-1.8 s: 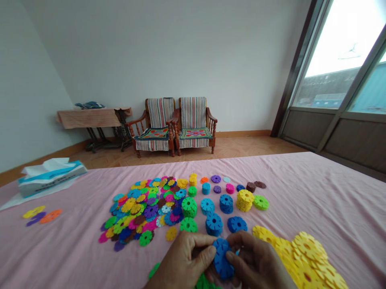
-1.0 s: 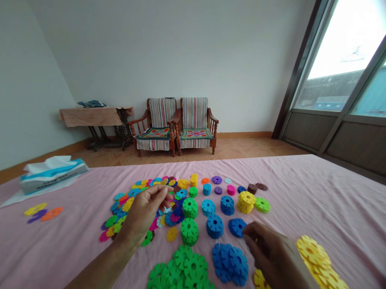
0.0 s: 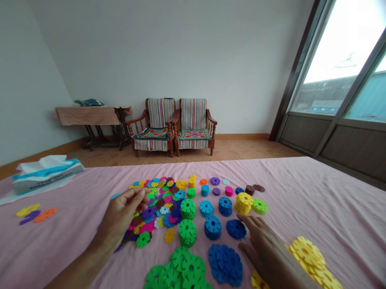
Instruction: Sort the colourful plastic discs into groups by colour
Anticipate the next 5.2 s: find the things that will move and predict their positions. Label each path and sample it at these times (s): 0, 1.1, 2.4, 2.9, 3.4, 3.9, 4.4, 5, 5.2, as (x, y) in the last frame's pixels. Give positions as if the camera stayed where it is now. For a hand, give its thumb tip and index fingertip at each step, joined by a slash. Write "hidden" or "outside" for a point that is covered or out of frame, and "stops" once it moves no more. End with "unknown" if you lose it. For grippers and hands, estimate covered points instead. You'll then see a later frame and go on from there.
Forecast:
left hand: (148, 192)/(148, 195) (132, 204)/(131, 209) stops
right hand: (247, 241)/(237, 218) (226, 210)/(220, 195) (221, 221)/(216, 201) (220, 229)/(214, 206) (242, 242)/(230, 220) (241, 260)/(229, 242) (241, 269)/(226, 244) (235, 216)/(225, 201) (234, 214)/(218, 196)

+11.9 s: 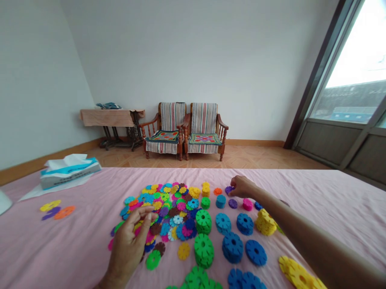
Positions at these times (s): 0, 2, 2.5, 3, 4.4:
light blue plastic disc: (192, 204) (192, 204) (174, 225) (184, 226) (223, 221)
left hand: (153, 215)/(152, 211) (183, 223)/(189, 214) (176, 215)/(180, 219) (187, 216)/(188, 206) (164, 198)/(162, 193)

